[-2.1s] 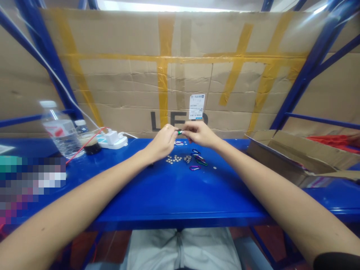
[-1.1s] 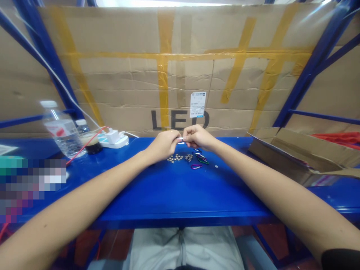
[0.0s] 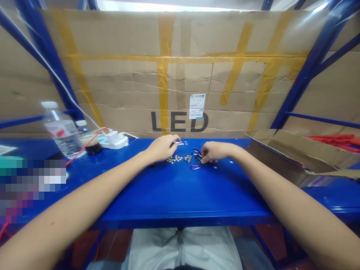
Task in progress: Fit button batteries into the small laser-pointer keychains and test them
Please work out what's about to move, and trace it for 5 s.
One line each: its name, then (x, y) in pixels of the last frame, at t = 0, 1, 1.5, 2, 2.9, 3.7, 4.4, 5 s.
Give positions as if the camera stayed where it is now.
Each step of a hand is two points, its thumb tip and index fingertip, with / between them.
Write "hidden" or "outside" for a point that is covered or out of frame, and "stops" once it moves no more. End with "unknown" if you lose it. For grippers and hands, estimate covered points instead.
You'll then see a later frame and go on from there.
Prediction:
green laser pointer: (173, 143) (159, 139) (166, 143) (171, 144) (171, 142) (176, 136) (173, 140) (173, 144)
green carabiner clip: (202, 160) (191, 144) (176, 146) hidden hidden hidden hidden hidden
left hand: (178, 144)/(181, 142) (162, 139)/(163, 139) (168, 145)/(169, 145) (172, 145)/(175, 146) (171, 145)/(173, 145) (169, 122)/(171, 129) (158, 118)/(172, 128) (158, 118)/(175, 129)
right hand: (203, 164)/(206, 162) (193, 146)/(190, 143) (180, 146)/(176, 148) (179, 146)/(176, 149) (182, 144)/(177, 146) (177, 140)/(172, 137) (175, 144)/(173, 142) (176, 147)/(172, 142)

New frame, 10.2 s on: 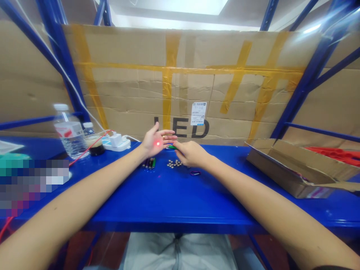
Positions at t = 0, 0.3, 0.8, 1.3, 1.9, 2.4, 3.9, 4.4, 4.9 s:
dark green laser pointer: (154, 163) (154, 163) (154, 163) (154, 163) (154, 163) hidden (189, 149) (187, 149) (184, 151)
left hand: (158, 121)/(174, 132) (159, 121)/(175, 133) (166, 146)/(165, 147) (172, 154)/(171, 153) (166, 146)/(164, 147) (153, 168)/(158, 158) (168, 160)/(169, 162) (165, 161)/(167, 164) (179, 154)/(184, 149)
right hand: (177, 151)/(174, 148) (177, 151)/(174, 147) (180, 153)/(178, 152) (180, 153)/(177, 150) (190, 148)/(187, 148) (197, 152)/(196, 154) (190, 154)/(188, 154) (189, 153)/(185, 153) (189, 155)/(181, 154)

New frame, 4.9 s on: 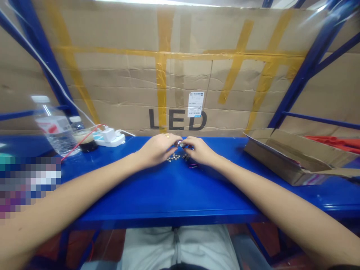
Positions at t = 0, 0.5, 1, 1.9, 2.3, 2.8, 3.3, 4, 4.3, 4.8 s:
left hand: (177, 147)/(181, 142) (181, 149)/(183, 144) (180, 149)/(184, 144) (178, 151)/(188, 143) (178, 151)/(188, 142) (170, 143)/(175, 143) (169, 154)/(172, 156) (164, 150)/(168, 154) (161, 152)/(164, 154) (160, 152)/(162, 157)

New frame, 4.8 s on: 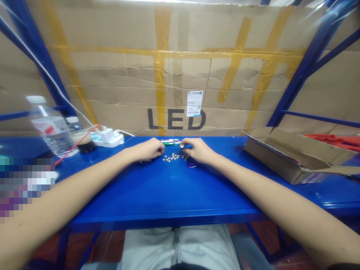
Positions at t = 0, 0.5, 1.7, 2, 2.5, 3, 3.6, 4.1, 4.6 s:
left hand: (159, 152)/(161, 156) (177, 149)/(181, 145) (176, 151)/(181, 150) (168, 147)/(173, 147) (165, 155)/(168, 157) (164, 156)/(169, 158) (161, 154)/(164, 157) (176, 147)/(179, 143) (176, 148)/(178, 142)

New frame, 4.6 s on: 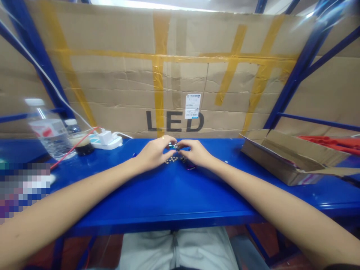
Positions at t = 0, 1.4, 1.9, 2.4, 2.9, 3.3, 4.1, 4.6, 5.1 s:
silver end cap with chain: hidden hidden (180, 143) (179, 145) (179, 148) (180, 151) (181, 152) (182, 152) (175, 145)
left hand: (174, 150)/(176, 144) (172, 150)/(173, 146) (174, 149)/(178, 147) (175, 147)/(179, 145) (177, 150)/(179, 150) (177, 153)/(179, 153) (179, 155)/(181, 154) (177, 155)/(181, 154) (173, 148)/(173, 146)
right hand: (180, 151)/(175, 149) (185, 159)/(183, 164) (183, 143)/(182, 143) (182, 144)/(180, 145) (183, 149)/(182, 152) (180, 152)/(186, 158) (184, 153)/(185, 156) (184, 153)/(187, 157) (196, 153)/(202, 154)

